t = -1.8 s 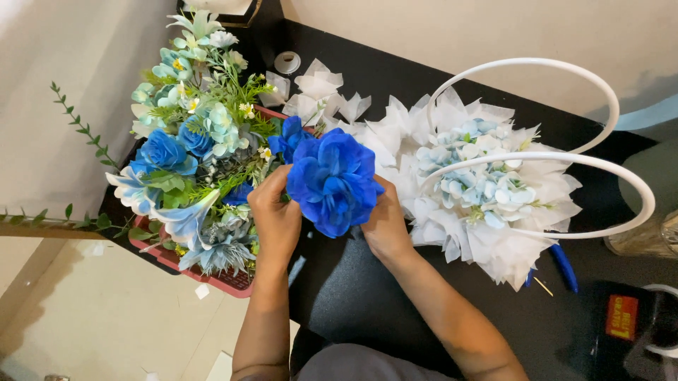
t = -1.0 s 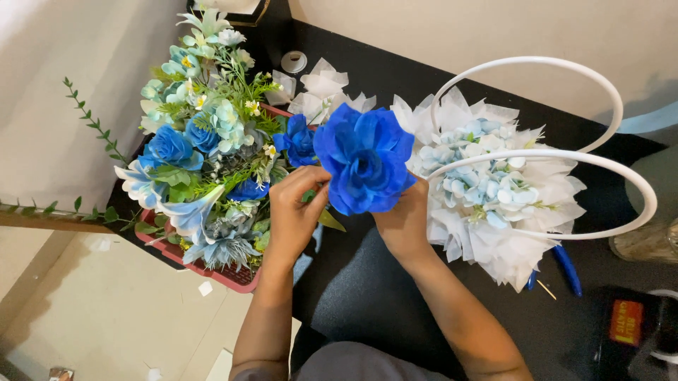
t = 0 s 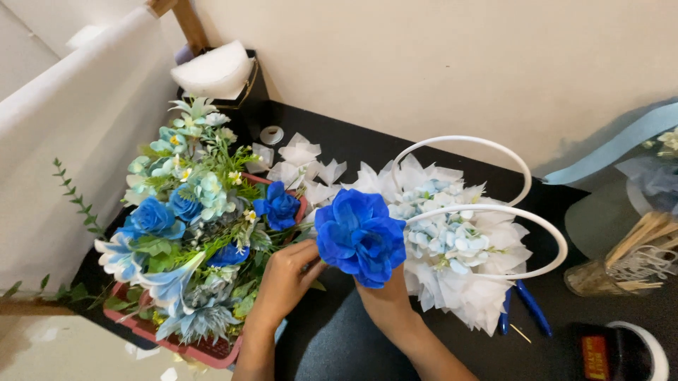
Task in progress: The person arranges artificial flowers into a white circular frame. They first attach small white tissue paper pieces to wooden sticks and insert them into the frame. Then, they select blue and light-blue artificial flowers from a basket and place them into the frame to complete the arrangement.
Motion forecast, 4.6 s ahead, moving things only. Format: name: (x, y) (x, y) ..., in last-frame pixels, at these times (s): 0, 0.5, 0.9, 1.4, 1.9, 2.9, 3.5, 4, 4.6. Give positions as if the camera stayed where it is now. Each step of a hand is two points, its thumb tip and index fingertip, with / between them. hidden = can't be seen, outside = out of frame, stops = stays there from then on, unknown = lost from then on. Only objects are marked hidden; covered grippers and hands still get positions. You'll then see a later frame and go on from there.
royal blue artificial rose: (359, 237) (463, 256) outside outside (660, 241) (529, 229) (538, 227) (527, 226) (507, 226)
white hoop frame with tissue and hydrangeas: (450, 235) (450, 235) (450, 235) (450, 243) (441, 235) (435, 238) stops
left hand: (330, 259)/(329, 259) (374, 259)/(371, 254) (409, 238)/(416, 216) (416, 241)/(420, 235) (415, 246)/(423, 242) (397, 183)/(411, 160) (406, 189)/(414, 150) stops
right hand: (344, 306)/(338, 310) (429, 311)/(413, 309) (558, 304)/(553, 283) outside (557, 228)/(549, 222) (481, 250)/(481, 241) (456, 230)/(452, 223) (455, 230)/(454, 222) (474, 231)/(483, 220)

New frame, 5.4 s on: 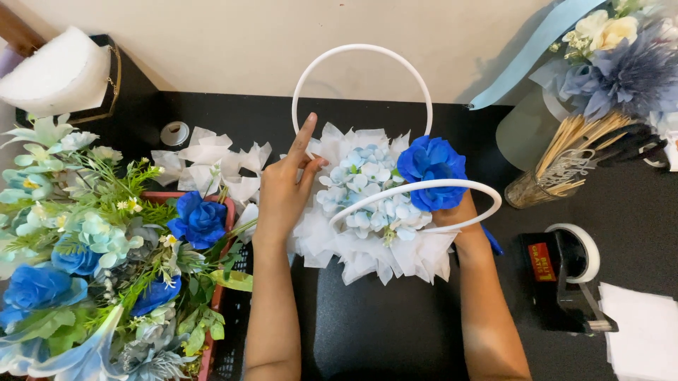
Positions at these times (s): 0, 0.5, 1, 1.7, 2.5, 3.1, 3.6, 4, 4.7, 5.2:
royal blue artificial rose: (432, 171) (439, 164) (439, 169) (422, 177) (421, 175) (422, 174) (418, 175) (419, 171) stops
right hand: (418, 184)/(430, 172) (424, 184)/(428, 189) (409, 183)/(413, 170) (411, 190)/(414, 174) (412, 199)/(410, 180) (407, 196)/(410, 175) (406, 193)/(406, 177) (408, 194)/(410, 179) (420, 198)/(431, 158) (416, 208)/(427, 148)

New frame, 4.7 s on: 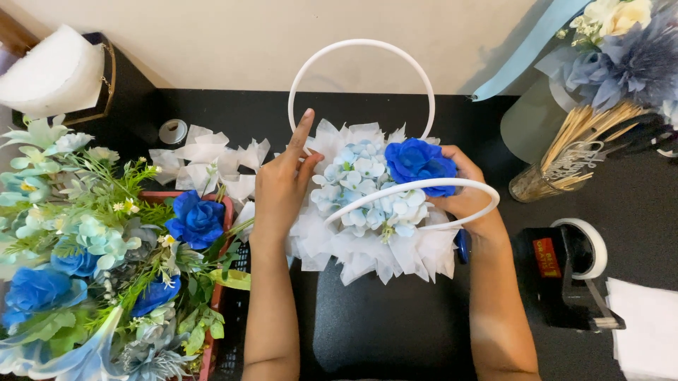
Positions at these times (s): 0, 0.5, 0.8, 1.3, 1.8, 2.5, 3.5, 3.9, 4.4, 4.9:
royal blue artificial rose: (196, 220) (196, 220) (196, 220) (196, 220) (196, 220) (196, 220) (196, 220) (196, 220) (193, 209) (168, 214)
left hand: (321, 157)/(310, 113) (319, 158)/(308, 114) (320, 157)/(309, 113) (321, 157)/(309, 113) (322, 157)/(309, 113) (277, 167)/(305, 168) (126, 294)/(128, 279) (168, 262)/(165, 254) (191, 242)/(170, 232) (165, 237)/(160, 231)
right hand: (419, 196)/(431, 153) (414, 207)/(426, 144) (412, 192)/(428, 147) (402, 193)/(419, 152) (399, 193)/(414, 153) (445, 188)/(444, 139) (488, 164)/(480, 162) (484, 157)/(486, 159) (475, 175)/(474, 154) (467, 180)/(468, 151)

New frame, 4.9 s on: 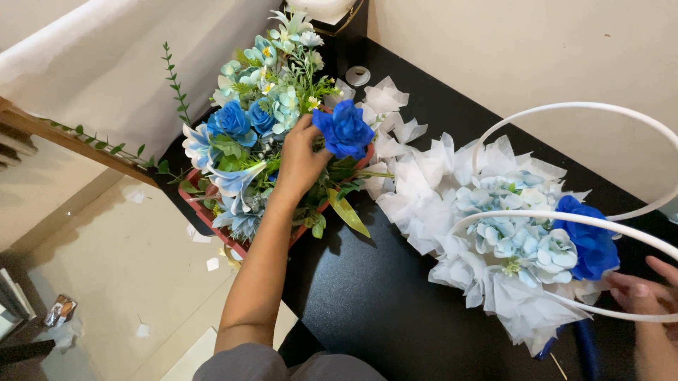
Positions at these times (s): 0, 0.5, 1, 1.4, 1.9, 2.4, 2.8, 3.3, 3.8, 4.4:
royal blue artificial rose: (343, 130) (325, 104) (348, 135) (375, 152) (499, 140) (452, 108) (477, 117) (470, 119) (469, 116) (468, 122)
left hand: (335, 144)/(336, 137) (333, 128)/(338, 119) (370, 153)/(371, 131) (400, 168)/(402, 158) (476, 169)/(470, 147) (458, 151)/(445, 132) (466, 151)/(461, 147) (462, 148)/(464, 152) (462, 147)/(467, 149) (471, 162)/(481, 152)
right hand: (629, 280)/(650, 256) (631, 279)/(646, 255) (624, 280)/(647, 256) (627, 282)/(646, 258) (625, 282)/(643, 258) (623, 282)/(639, 253) (616, 284)/(632, 260) (611, 279)/(616, 269) (604, 278)/(612, 268) (610, 280)/(618, 267)

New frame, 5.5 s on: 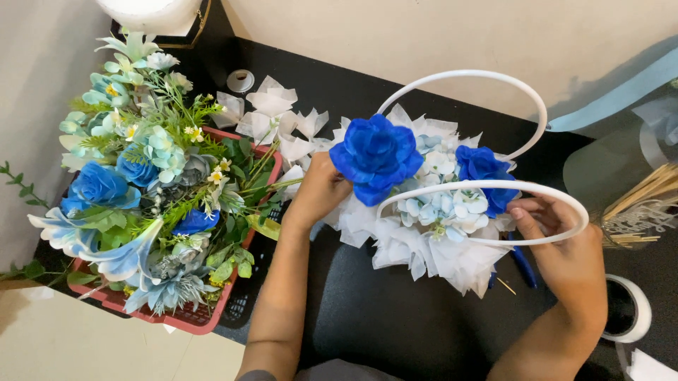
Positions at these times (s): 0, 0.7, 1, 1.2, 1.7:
royal blue artificial rose: (375, 157) (387, 148) (376, 141) stops
left hand: (360, 170)/(355, 181) (366, 174)/(368, 182) (352, 177)/(352, 181) (342, 179)/(352, 178) (351, 177)/(347, 181)

